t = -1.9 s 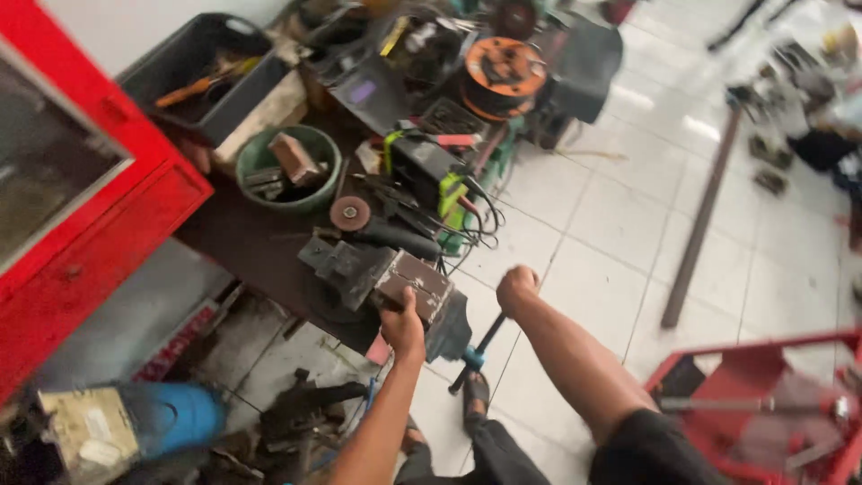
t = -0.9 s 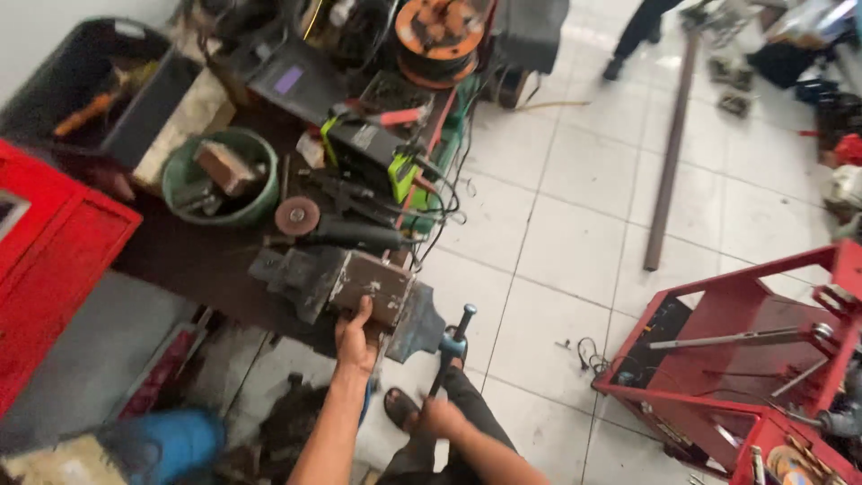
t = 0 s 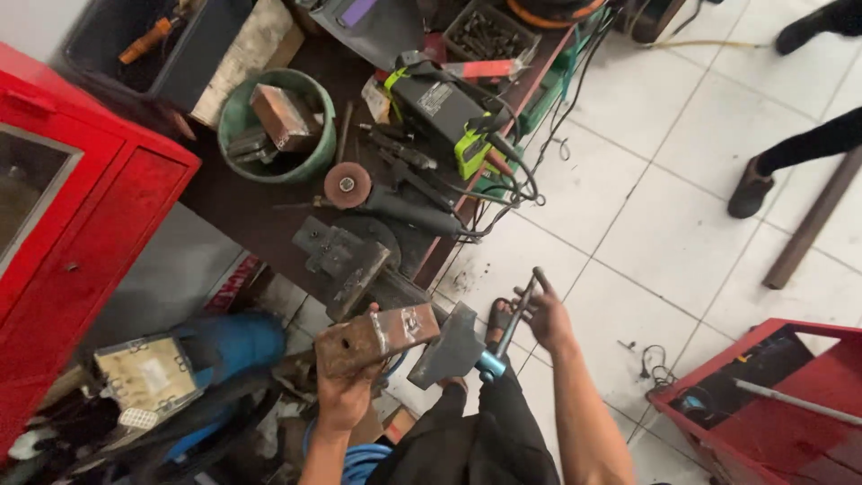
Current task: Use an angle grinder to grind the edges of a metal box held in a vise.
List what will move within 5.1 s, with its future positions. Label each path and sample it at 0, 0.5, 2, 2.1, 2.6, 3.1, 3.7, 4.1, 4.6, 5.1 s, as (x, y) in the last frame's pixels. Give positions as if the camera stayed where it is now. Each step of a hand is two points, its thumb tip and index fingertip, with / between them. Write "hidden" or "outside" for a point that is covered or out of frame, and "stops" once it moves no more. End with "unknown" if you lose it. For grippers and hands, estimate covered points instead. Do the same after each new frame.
brown welded metal box: (379, 338) (374, 347) (406, 290) (407, 288) (409, 272) (404, 269) (403, 274) (420, 280) (392, 307) (396, 355)
blue steel vise handle: (513, 323) (513, 330) (487, 355) (506, 352) (462, 404) (498, 316) (457, 418) (506, 355) (502, 325) (479, 338)
left hand: (377, 359)/(346, 320) (371, 377)/(340, 336) (378, 310)/(384, 305) (380, 307)/(385, 304) (386, 293)/(390, 283) (383, 296)/(383, 286) (380, 293)/(386, 282) (383, 289)/(402, 284) (351, 305)/(359, 287) (401, 318)/(383, 312)
right hand: (530, 298)/(539, 274) (511, 320)/(511, 318) (517, 364)/(509, 353) (513, 364)/(510, 344) (437, 441)/(427, 414) (503, 331)/(492, 305) (434, 453)/(423, 440) (502, 359)/(508, 350) (527, 274)/(543, 266) (421, 347)/(416, 325)

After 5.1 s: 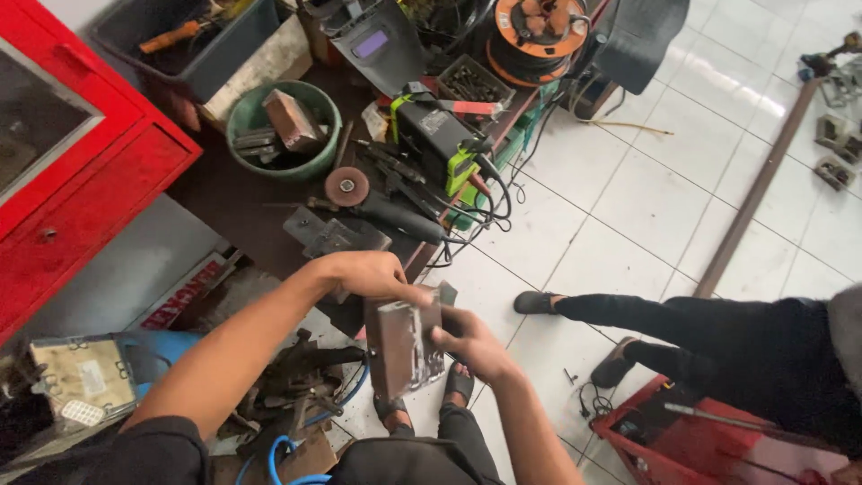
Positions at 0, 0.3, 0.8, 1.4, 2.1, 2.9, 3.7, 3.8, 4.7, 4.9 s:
brown welded metal box: (405, 345) (429, 340) (395, 319) (421, 300) (439, 285) (425, 287) stops
blue steel vise handle: (479, 338) (467, 342) hidden hidden (502, 359) (493, 387) (503, 358) (478, 366) (476, 407) (458, 412)
left hand: (417, 306)/(395, 305) (395, 339)/(423, 281) (382, 334)/(390, 319) (409, 322)/(401, 291) (434, 297)/(431, 289) (422, 298)/(415, 283) stops
right hand: (431, 337)/(423, 322) (452, 339)/(424, 334) (476, 342)/(454, 333) (444, 326)/(453, 290) (527, 326)/(515, 328) (451, 453)/(444, 436) (510, 275)/(496, 275) (514, 291)/(509, 295) (467, 467)/(448, 448) outside/(405, 480)

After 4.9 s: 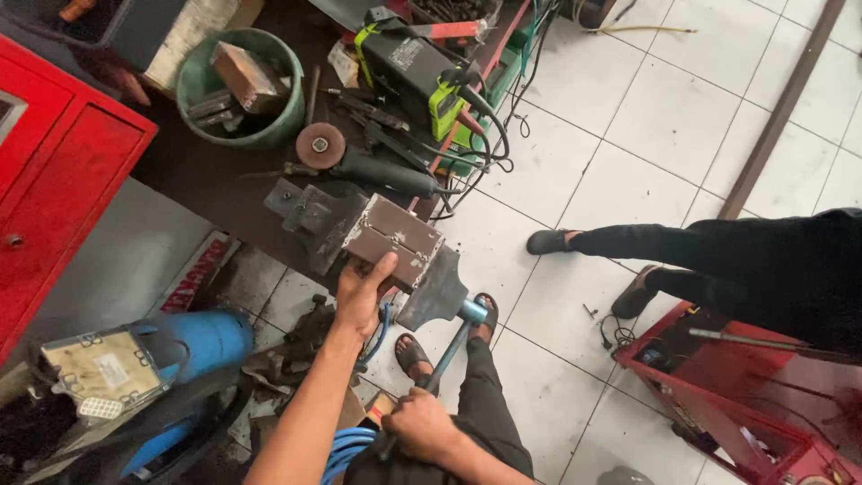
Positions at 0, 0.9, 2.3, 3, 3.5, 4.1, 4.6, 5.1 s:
brown welded metal box: (393, 242) (385, 248) (389, 255) (376, 248) (390, 246) (386, 241) (382, 240) (384, 264)
blue steel vise handle: (446, 361) (503, 263) hidden (486, 283) (474, 328) (462, 345) (472, 331) (469, 319)
left hand: (390, 258)/(385, 243) (381, 261)/(380, 246) (379, 278)/(389, 272) (362, 264)/(364, 257) (379, 258)/(385, 259) (374, 251)/(380, 245) (371, 251)/(377, 244) (375, 272)/(383, 266)
right hand: (403, 440)/(400, 432) (517, 229)/(529, 204) (429, 280)/(420, 271) (488, 263)/(480, 255) (453, 332)/(452, 322) (465, 351)/(454, 366) (476, 338)/(455, 345) (513, 285)/(505, 293)

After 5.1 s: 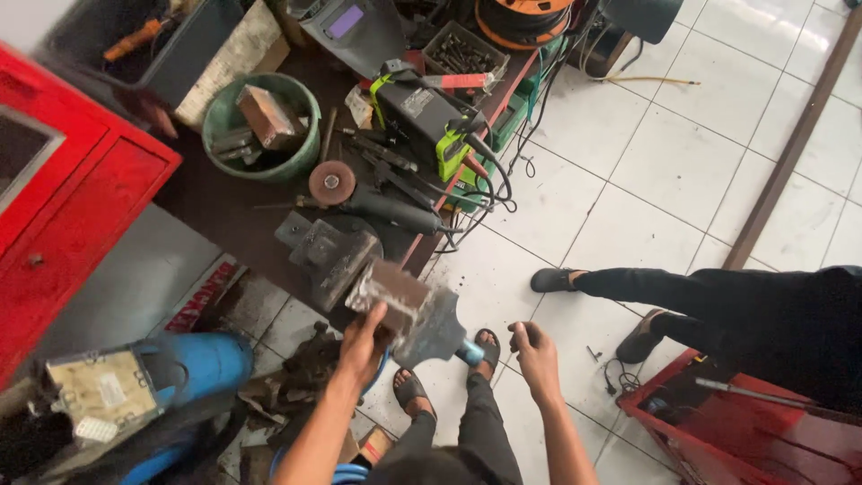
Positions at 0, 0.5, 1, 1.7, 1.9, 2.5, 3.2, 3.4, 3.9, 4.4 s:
brown welded metal box: (391, 298) (412, 275) (399, 271) (405, 282) (406, 284) (414, 279) (398, 285) stops
blue steel vise handle: (473, 356) (481, 345) (483, 359) (486, 356) (487, 358) (473, 375) (470, 365) (460, 370) (463, 342) (461, 361)
left hand: (381, 305)/(389, 299) (399, 289)/(400, 286) (374, 294)/(373, 287) (387, 297)/(396, 294) (389, 298)/(397, 292) (395, 294)/(405, 287) (443, 376)/(450, 395) (438, 378)/(440, 398) (448, 368)/(446, 363) (434, 373)/(431, 386)
right hand: (517, 324)/(510, 331) (487, 359)/(478, 332) (476, 360)/(474, 334) (476, 359)/(473, 336) (472, 354)/(471, 339) (447, 375)/(443, 391) (444, 374)/(451, 369) (475, 352)/(480, 335) (497, 263)/(489, 279) (483, 274)/(484, 288)

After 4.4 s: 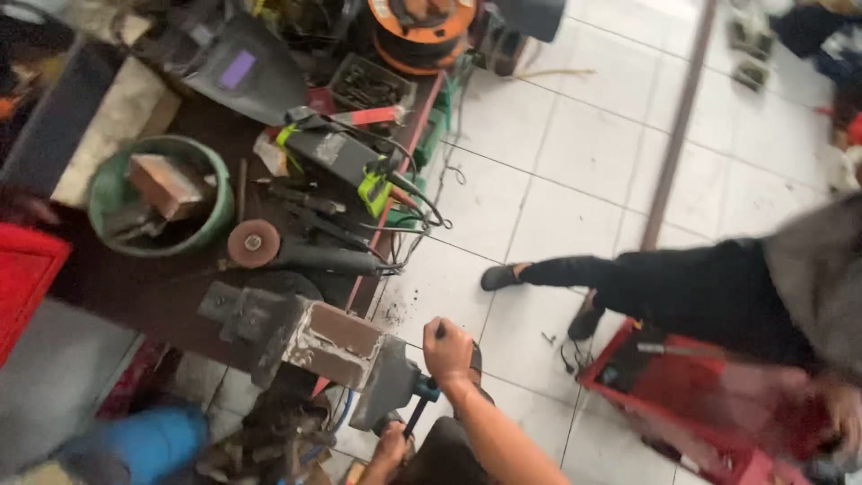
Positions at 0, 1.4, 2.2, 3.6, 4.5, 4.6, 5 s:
blue steel vise handle: (423, 397) (410, 461) stops
angle grinder: (300, 253) (331, 250) (387, 241) (443, 234) (448, 242) stops
left hand: (402, 406)/(401, 419) (410, 453)/(418, 445) (490, 318)/(470, 310) (530, 282)/(483, 274) (524, 298)/(481, 279) (524, 298)/(481, 279) (517, 296)/(477, 283)
right hand: (433, 314)/(435, 327) (369, 270)/(371, 245) (409, 267)/(400, 249) (470, 196)/(451, 228) (475, 216)/(460, 235) (473, 216)/(456, 232) (469, 205)/(456, 229)

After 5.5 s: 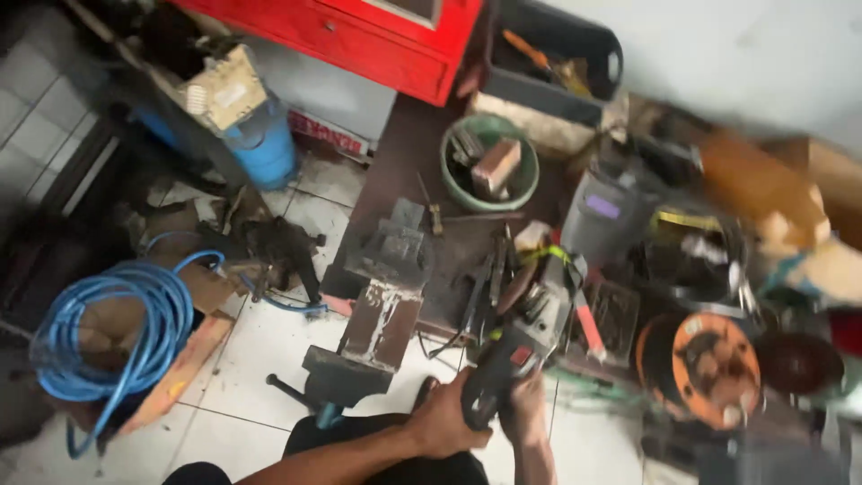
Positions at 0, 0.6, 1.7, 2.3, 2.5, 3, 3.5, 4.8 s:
angle grinder: (519, 345) (494, 349) (458, 358) (459, 360) (468, 360) (458, 361) (459, 356) (474, 351)
left hand: (490, 434)/(484, 383) (321, 329)/(308, 324) (310, 306)/(311, 300) (310, 305)/(310, 299) (310, 305)/(309, 298) (310, 305)/(310, 298) (310, 305)/(309, 298) (309, 319)/(297, 310)
right hand: (525, 373)/(508, 347) (501, 404)/(519, 357) (469, 412)/(485, 362) (472, 413)/(487, 363) (474, 412)/(493, 366) (470, 411)/(487, 357) (471, 408)/(490, 351) (482, 406)/(504, 358)

